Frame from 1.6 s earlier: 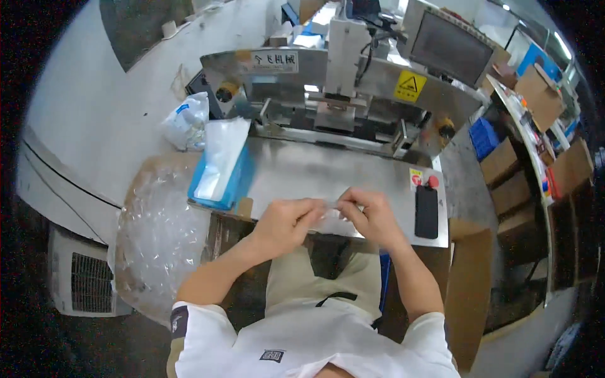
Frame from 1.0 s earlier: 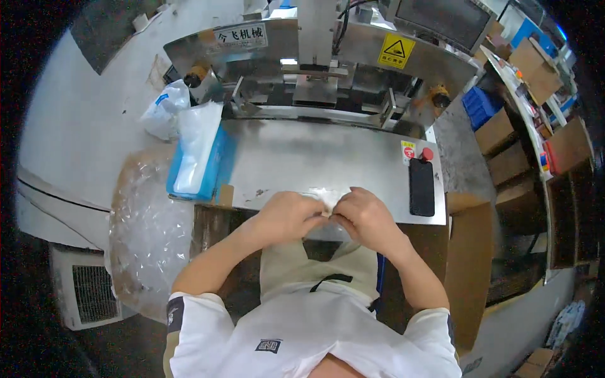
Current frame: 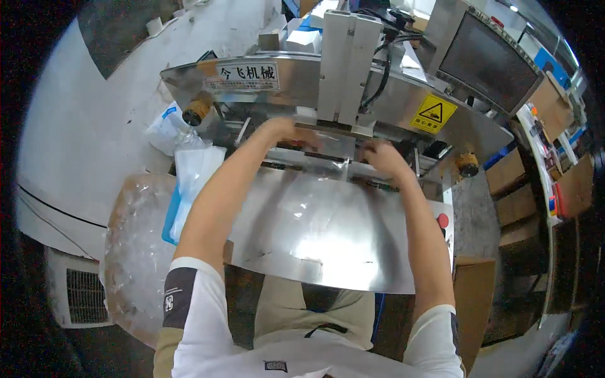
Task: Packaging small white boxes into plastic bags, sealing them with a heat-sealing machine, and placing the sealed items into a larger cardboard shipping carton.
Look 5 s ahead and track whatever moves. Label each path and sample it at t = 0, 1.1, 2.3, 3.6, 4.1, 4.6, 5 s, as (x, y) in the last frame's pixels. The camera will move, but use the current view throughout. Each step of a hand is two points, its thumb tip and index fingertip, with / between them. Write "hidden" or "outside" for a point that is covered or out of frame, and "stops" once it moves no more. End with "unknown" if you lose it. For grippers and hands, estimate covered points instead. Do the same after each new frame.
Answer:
white tissue pack: hidden hidden (324, 187) (338, 249) (365, 277) (472, 298) (441, 309)
left hand: (322, 148)/(313, 143) (328, 246)/(310, 219) unknown
right hand: (362, 154)/(364, 155) (338, 152)/(344, 131) (371, 236)/(382, 210) (364, 231)/(364, 218) (386, 287)/(383, 271) (477, 311)/(471, 307) (448, 317)/(444, 317)

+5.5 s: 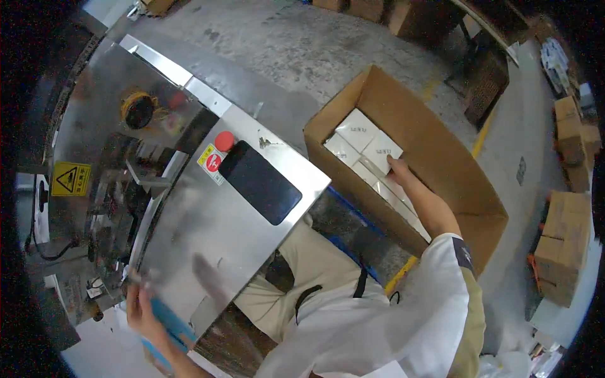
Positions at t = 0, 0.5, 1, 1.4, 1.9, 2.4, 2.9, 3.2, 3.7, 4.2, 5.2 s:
clear plastic bag: hidden hidden hidden (128, 339) (205, 340) (255, 340) (175, 263) (147, 237) (159, 238) (159, 234) hidden
clear plastic offcut: (140, 280) (128, 315) (123, 337) hidden hidden hidden hidden hidden hidden hidden hidden
left hand: (144, 294)/(135, 285) outside (131, 323)/(129, 326) (129, 340)/(126, 332) (196, 333)/(199, 330) (261, 359)/(260, 352) (155, 276)/(161, 274) (119, 241)/(124, 237) (198, 272)/(175, 265) (204, 275)/(177, 273) (186, 285)/(165, 288)
right hand: (386, 156)/(384, 159) (375, 164)/(381, 166) (411, 139)/(410, 136) (249, 237)/(221, 210) (187, 339)/(185, 337) (287, 340)/(280, 335) (170, 235)/(175, 226) (135, 207)/(141, 198) (144, 226)/(132, 212) (140, 216)/(127, 202) (158, 246)/(139, 224)

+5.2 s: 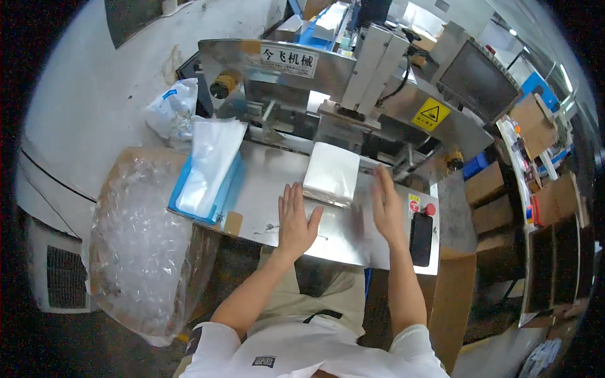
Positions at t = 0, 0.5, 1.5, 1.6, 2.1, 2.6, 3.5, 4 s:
white tissue pack: (332, 173) (332, 173) (317, 221) (331, 226) (364, 254) (455, 302) (397, 292) hidden
left hand: (323, 211)/(301, 186) (321, 204)/(299, 182) (305, 200)/(313, 199) (312, 203)/(325, 206) (350, 205)/(355, 201) (341, 174)/(330, 170) (198, 168)/(193, 158) (169, 169)/(161, 161)
right hand: (377, 186)/(385, 165) (379, 214)/(387, 196) (360, 225)/(349, 217) (358, 228)/(358, 211) (391, 251)/(385, 244) (462, 309)/(458, 306) (402, 299)/(393, 306) (415, 306)/(416, 308)

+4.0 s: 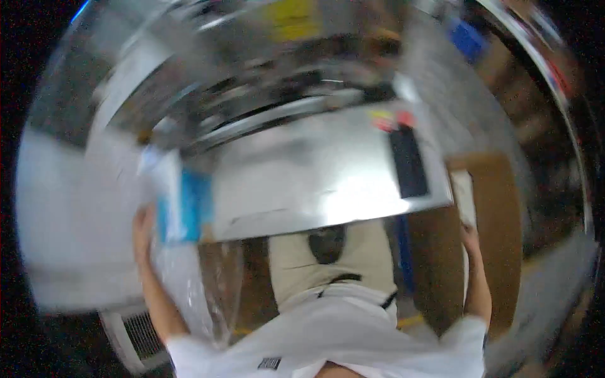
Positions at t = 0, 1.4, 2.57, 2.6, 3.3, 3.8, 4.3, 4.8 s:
clear plastic bag: hidden (280, 250) (250, 163) (251, 168) (256, 166) (261, 129) (264, 134) (267, 130)
left hand: (157, 216)/(152, 213) (269, 254)/(264, 233) (228, 150)/(229, 157) (228, 151)/(230, 158) (232, 157)/(240, 157) (239, 119)/(242, 123) (250, 120)/(247, 113) (288, 187)/(266, 169)
right hand: (458, 229)/(461, 230) (293, 244)/(287, 242) (279, 145)/(284, 144) (282, 152)/(286, 151) (283, 165)/(285, 164) (294, 114)/(296, 112) (263, 112)/(265, 95) (264, 103)/(266, 85)

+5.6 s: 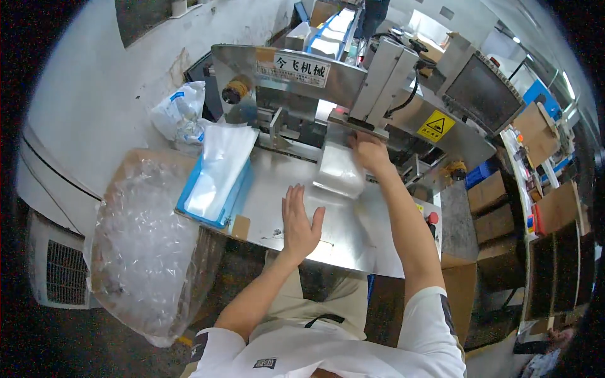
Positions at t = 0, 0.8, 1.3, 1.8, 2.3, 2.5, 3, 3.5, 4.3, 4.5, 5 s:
white tissue pack: (341, 166) (341, 166) (345, 191) (337, 230) (371, 250) (387, 262) (452, 310) (393, 325) hidden hidden hidden
left hand: (326, 211)/(306, 189) (327, 209)/(310, 187) (322, 189)/(319, 181) (317, 224)/(312, 213) (346, 223)/(353, 220) (354, 211)/(356, 206) (341, 169)/(329, 170) (295, 188)/(294, 174) (190, 137)/(185, 131) (201, 128)/(198, 126) (326, 233)/(328, 220)
right hand: (353, 143)/(359, 134) (378, 229)/(385, 212) (371, 191)/(366, 180) (373, 235)/(359, 225) (386, 247)/(373, 244) (406, 265)/(400, 257) (455, 322)/(449, 320) (389, 335)/(385, 336) (412, 324)/(413, 323) (433, 318)/(434, 316) (362, 247)/(371, 228)

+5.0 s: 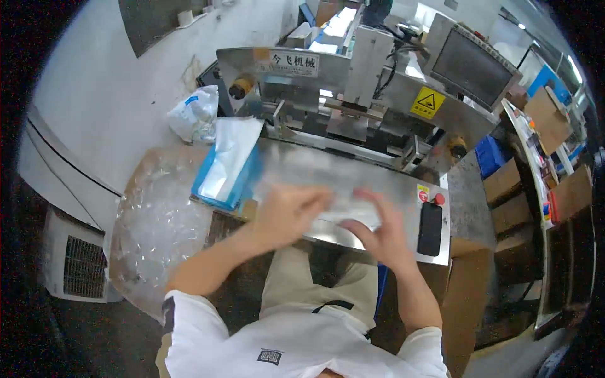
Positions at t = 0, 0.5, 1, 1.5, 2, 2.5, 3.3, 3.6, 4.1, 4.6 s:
clear plastic bag: (336, 208) (336, 247) (340, 229) (343, 158) (343, 161) (344, 160) hidden hidden hidden hidden
white tissue pack: hidden hidden hidden hidden hidden hidden (343, 159) (343, 159) (343, 159) (350, 180)
left hand: (324, 202)/(327, 191) (334, 226)/(335, 208) (322, 223)/(315, 223) (344, 132)/(339, 128) (346, 211)/(337, 189) (347, 212)/(332, 185) (340, 204)/(318, 178) (338, 204)/(318, 178) (332, 178)/(308, 160) (337, 197)/(323, 163)
right hand: (360, 218)/(368, 199) (353, 234)/(357, 228) (369, 248)/(367, 245) (376, 138)/(378, 138) (354, 145)/(358, 132) (360, 138)/(362, 129) (368, 139)/(371, 128) (383, 183)/(389, 166) (382, 189)/(389, 176) (363, 193)/(383, 165)

